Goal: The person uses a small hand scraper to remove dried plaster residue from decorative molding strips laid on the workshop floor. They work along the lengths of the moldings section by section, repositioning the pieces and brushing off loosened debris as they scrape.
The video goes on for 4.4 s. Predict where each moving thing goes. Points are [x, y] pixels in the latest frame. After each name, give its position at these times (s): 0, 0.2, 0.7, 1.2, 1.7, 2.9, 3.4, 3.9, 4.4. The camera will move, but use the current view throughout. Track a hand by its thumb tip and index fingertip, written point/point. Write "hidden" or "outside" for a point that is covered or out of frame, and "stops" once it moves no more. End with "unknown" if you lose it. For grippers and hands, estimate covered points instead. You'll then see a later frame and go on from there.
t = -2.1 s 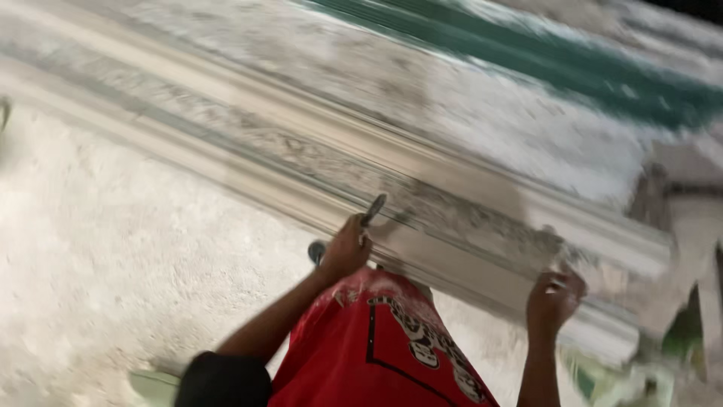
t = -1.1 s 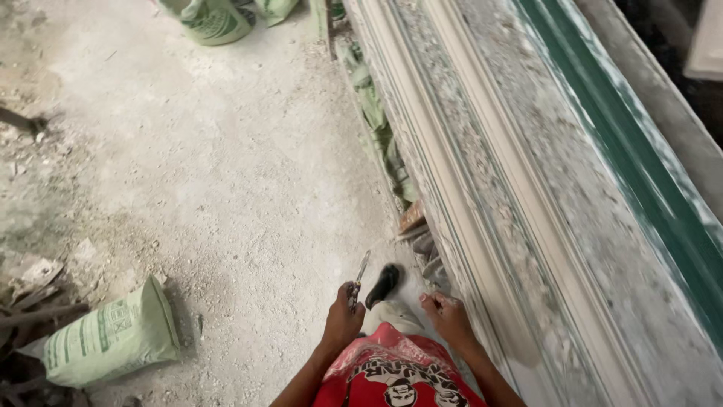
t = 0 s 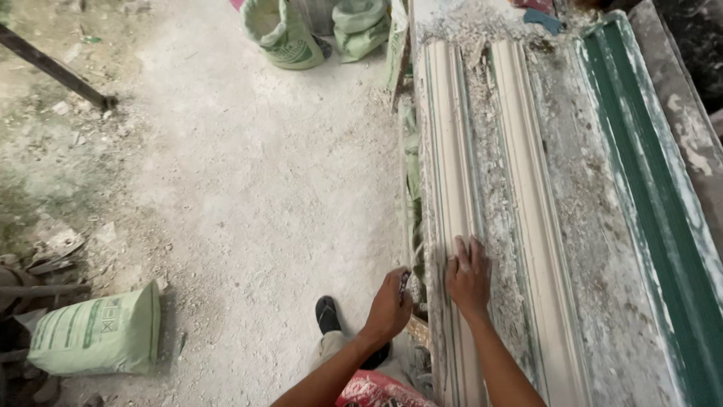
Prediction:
small metal hand scraper: [404, 279] [421, 254] [430, 251] [423, 190] [418, 164] [416, 160] [411, 140] [412, 128] [414, 74]
left hand: [405, 292]/[404, 268] [418, 283]/[417, 259] [419, 276]/[418, 254] [416, 211]/[415, 199] [410, 189]/[408, 172] [411, 186]/[405, 172] [407, 163]/[404, 151] [409, 136]/[409, 124] [409, 94]/[409, 85]
right hand: [454, 257]/[459, 238] [455, 259]/[457, 241] [453, 264]/[463, 244] [455, 275]/[465, 254] [451, 239]/[460, 226] stops

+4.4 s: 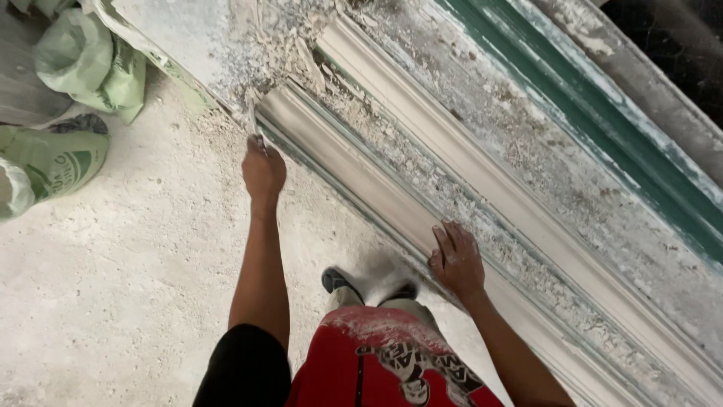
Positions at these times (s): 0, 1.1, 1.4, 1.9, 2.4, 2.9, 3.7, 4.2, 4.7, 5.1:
small metal hand scraper: [253, 122] [453, 301] [468, 314] [512, 357] [485, 329] [559, 390] outside outside outside outside
left hand: [272, 148]/[259, 136] [424, 309]/[441, 306] [451, 324]/[462, 322] [503, 363]/[499, 357] [462, 329]/[471, 327] [540, 391]/[544, 388] outside outside outside outside
right hand: [437, 249]/[437, 228] [449, 351]/[479, 348] [455, 380]/[477, 376] [446, 385]/[443, 379] outside outside outside outside outside outside

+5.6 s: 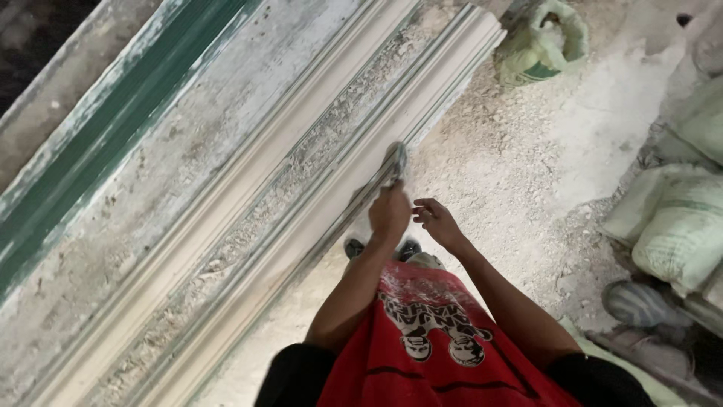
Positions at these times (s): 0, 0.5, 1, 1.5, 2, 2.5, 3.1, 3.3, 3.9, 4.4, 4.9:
small metal hand scraper: [395, 167] [393, 169] [411, 145] [438, 116] [447, 112] [474, 88] [470, 94] [488, 71] [429, 60] [433, 58] [441, 116]
long plaster-filled molding strip: [273, 260] [273, 260] [273, 260] [273, 260] [273, 260] [273, 260] [273, 260] [273, 260] [282, 259] [291, 264] outside
left hand: [399, 196]/[400, 184] [394, 197]/[397, 188] [415, 175]/[415, 167] [444, 148]/[442, 135] [451, 131]/[451, 120] [477, 119]/[472, 108] [477, 113]/[470, 106] [489, 94]/[490, 78] [421, 84]/[412, 71] [424, 89]/[416, 70] [436, 139]/[429, 119]
right hand: [417, 207]/[410, 200] [428, 193]/[423, 184] [453, 143]/[444, 136] [465, 111]/[449, 118] [485, 97]/[462, 108] [503, 85]/[478, 94] [504, 96]/[491, 101] [504, 94]/[491, 101] [500, 25]/[456, 33] [484, 39]/[463, 41] [486, 151]/[488, 156]

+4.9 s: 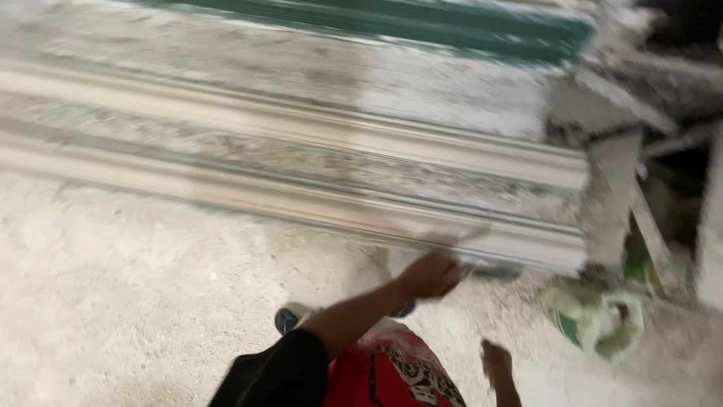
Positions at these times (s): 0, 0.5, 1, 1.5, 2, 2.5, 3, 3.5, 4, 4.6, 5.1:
small metal hand scraper: [483, 270] [162, 316] [101, 313] outside outside outside outside outside outside outside outside
left hand: [461, 277]/[474, 261] [167, 325]/[160, 315] [94, 315]/[121, 312] outside outside outside outside outside outside outside outside
right hand: [479, 327]/[476, 332] [295, 269]/[302, 272] [111, 303]/[117, 275] outside outside outside outside outside outside outside outside

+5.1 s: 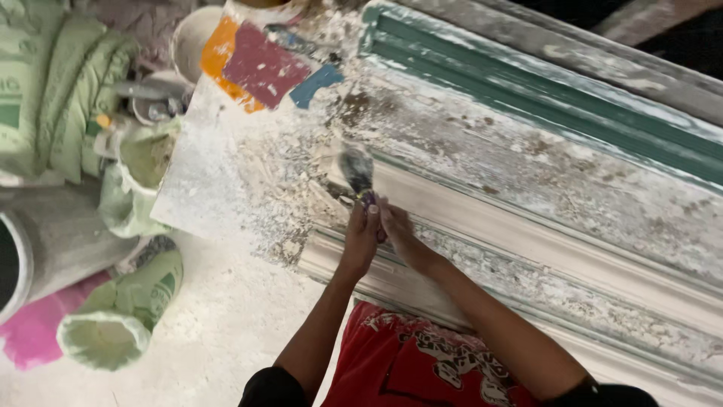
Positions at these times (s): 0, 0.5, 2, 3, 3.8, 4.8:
small metal hand scraper: [363, 183] [340, 132] [377, 154] [489, 215] [446, 199] [506, 226]
left hand: [371, 205]/[378, 201] [330, 141]/[331, 125] [354, 157]/[370, 142] [460, 212]/[475, 213] [424, 189]/[444, 200] [482, 221]/[493, 226]
right hand: [388, 216]/[376, 209] [531, 294]/[555, 282] [522, 289]/[553, 275] stops

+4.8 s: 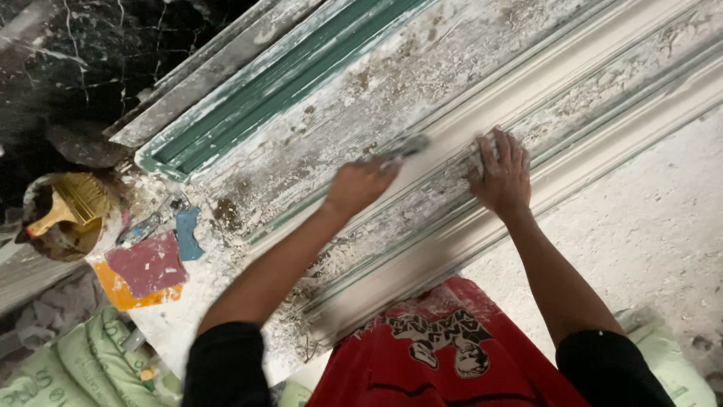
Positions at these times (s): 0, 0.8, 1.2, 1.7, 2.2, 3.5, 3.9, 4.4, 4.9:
small metal hand scraper: [401, 151] [407, 128] [408, 128] [417, 130] [455, 103] [566, 36] [460, 110] [569, 34] outside
left hand: [383, 169]/[394, 161] [385, 146]/[389, 141] [388, 140]/[388, 139] [413, 136]/[409, 137] [444, 114]/[447, 110] [539, 67]/[539, 65] [432, 137]/[465, 114] [549, 54]/[558, 48] [609, 18]/[618, 7]
right hand: [472, 166]/[479, 135] [471, 165]/[479, 133] [468, 166]/[478, 133] [466, 175]/[478, 143] [461, 173]/[473, 144] [596, 80]/[608, 46] [597, 81]/[612, 45] [602, 71]/[614, 38] [577, 93]/[587, 67]

